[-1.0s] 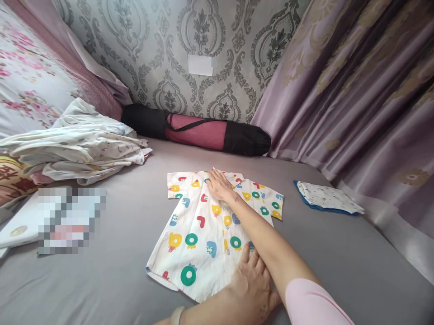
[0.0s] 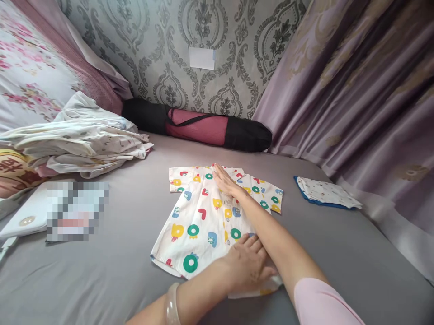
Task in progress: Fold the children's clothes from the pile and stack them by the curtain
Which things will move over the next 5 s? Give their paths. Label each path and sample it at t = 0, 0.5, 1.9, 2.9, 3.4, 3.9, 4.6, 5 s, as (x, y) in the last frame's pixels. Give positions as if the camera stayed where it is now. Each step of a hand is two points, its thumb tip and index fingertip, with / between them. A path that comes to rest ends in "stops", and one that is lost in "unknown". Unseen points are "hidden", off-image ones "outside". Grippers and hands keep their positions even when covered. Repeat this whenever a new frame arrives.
white child's shirt with colorful letters: (218, 222) (218, 222) (218, 222) (218, 222) (218, 222) (219, 226) (212, 215) (217, 226)
left hand: (277, 270)/(273, 252) (201, 194)/(191, 185) (188, 238)/(189, 220) (208, 273)/(223, 248) (206, 271)/(222, 248) (280, 211)/(275, 212) (282, 196)/(282, 196) (274, 176)/(272, 176)
right hand: (214, 172)/(215, 165) (245, 186)/(251, 181) (237, 287)/(229, 249) (302, 233)/(292, 227) (288, 243)/(289, 258) (285, 246)/(283, 250) (279, 253)/(277, 236) (282, 265)/(280, 228)

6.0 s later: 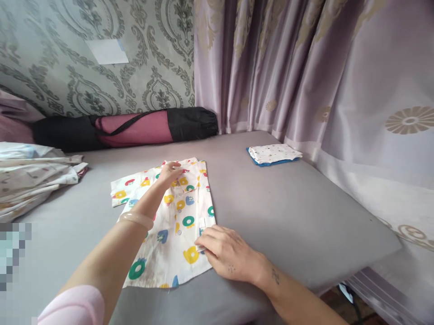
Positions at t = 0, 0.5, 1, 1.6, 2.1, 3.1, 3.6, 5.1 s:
left hand: (185, 172)/(182, 166) (185, 191)/(186, 185) (206, 282)/(219, 254) (202, 311)/(218, 271) (168, 227)/(176, 223) (165, 222)/(174, 223) (164, 222)/(175, 224) (111, 221)/(114, 221)
right hand: (208, 250)/(199, 251) (211, 232)/(203, 233) (198, 210)/(198, 194) (191, 195)/(197, 182) (187, 214)/(194, 195) (189, 171)/(194, 162) (186, 171)/(195, 162) (170, 179)/(176, 168)

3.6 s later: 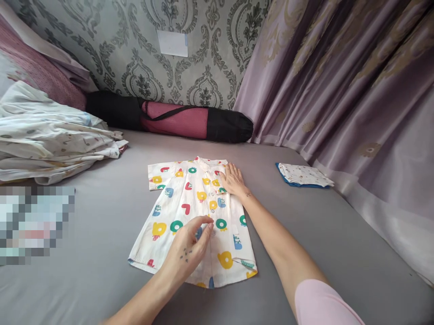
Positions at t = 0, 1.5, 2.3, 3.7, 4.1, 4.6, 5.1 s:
white child's shirt with colorful letters: (197, 217) (197, 217) (201, 218) (213, 221) stops
left hand: (213, 223)/(215, 226) (155, 206)/(154, 206) (153, 221)/(150, 232) (193, 234)/(198, 228) (185, 226)/(196, 218) (186, 252)/(203, 228) (179, 212)/(186, 213)
right hand: (219, 173)/(226, 165) (202, 177)/(207, 167) (144, 181)/(147, 173) (216, 173)/(218, 165) (208, 173)/(202, 165) (189, 171)/(188, 163) (185, 176)/(186, 165)

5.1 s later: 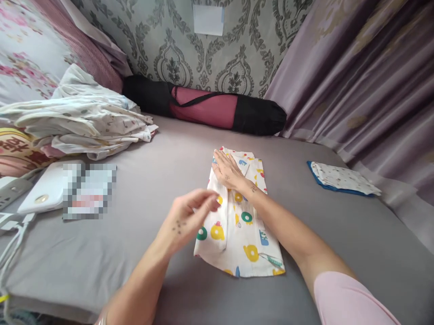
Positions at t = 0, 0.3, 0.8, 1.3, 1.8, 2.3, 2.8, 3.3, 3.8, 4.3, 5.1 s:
left hand: (214, 201)/(219, 203) (192, 179)/(193, 182) (194, 181)/(195, 184) (194, 182)/(195, 184) (209, 198)/(206, 200) (215, 213)/(205, 205) (219, 230)/(210, 205) (199, 225)/(215, 214) (209, 232)/(224, 228) unknown
right hand: (213, 166)/(213, 154) (206, 179)/(211, 166) (198, 202)/(204, 181) (186, 241)/(192, 209) outside (284, 231)/(279, 228) (282, 258)/(275, 235) (282, 246)/(270, 228) (280, 243)/(261, 230) (293, 253)/(278, 254) (278, 238)/(271, 228)

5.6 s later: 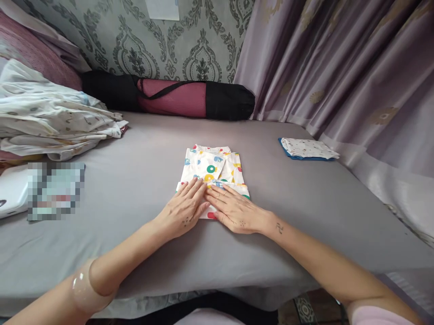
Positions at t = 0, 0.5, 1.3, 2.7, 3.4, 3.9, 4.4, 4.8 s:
left hand: (206, 204)/(208, 185) (192, 213)/(192, 191) (175, 203)/(179, 189) (187, 222)/(191, 194) (178, 202)/(197, 193) (189, 201)/(199, 193) unknown
right hand: (214, 215)/(203, 196) (231, 208)/(217, 191) (204, 198)/(192, 187) (242, 175)/(234, 173) (240, 217)/(219, 197) (249, 198)/(232, 190) (256, 206)/(251, 211) (246, 171)/(241, 176)

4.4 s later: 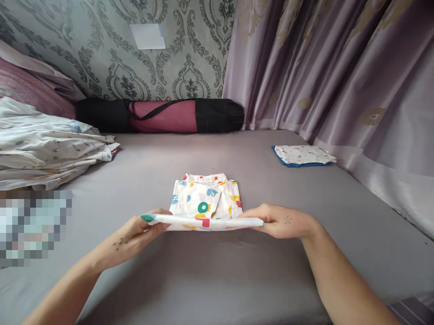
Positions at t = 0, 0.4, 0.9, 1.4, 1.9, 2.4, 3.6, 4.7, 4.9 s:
white child's shirt with colorful letters: (205, 206) (205, 193) stops
right hand: (248, 227)/(244, 233) (236, 187)/(233, 192) (233, 191)/(232, 178) (235, 192)/(230, 181) (237, 189)/(231, 185) (198, 192)/(198, 179) (232, 188)/(235, 177) (198, 185)/(203, 172) (191, 190)/(196, 177)

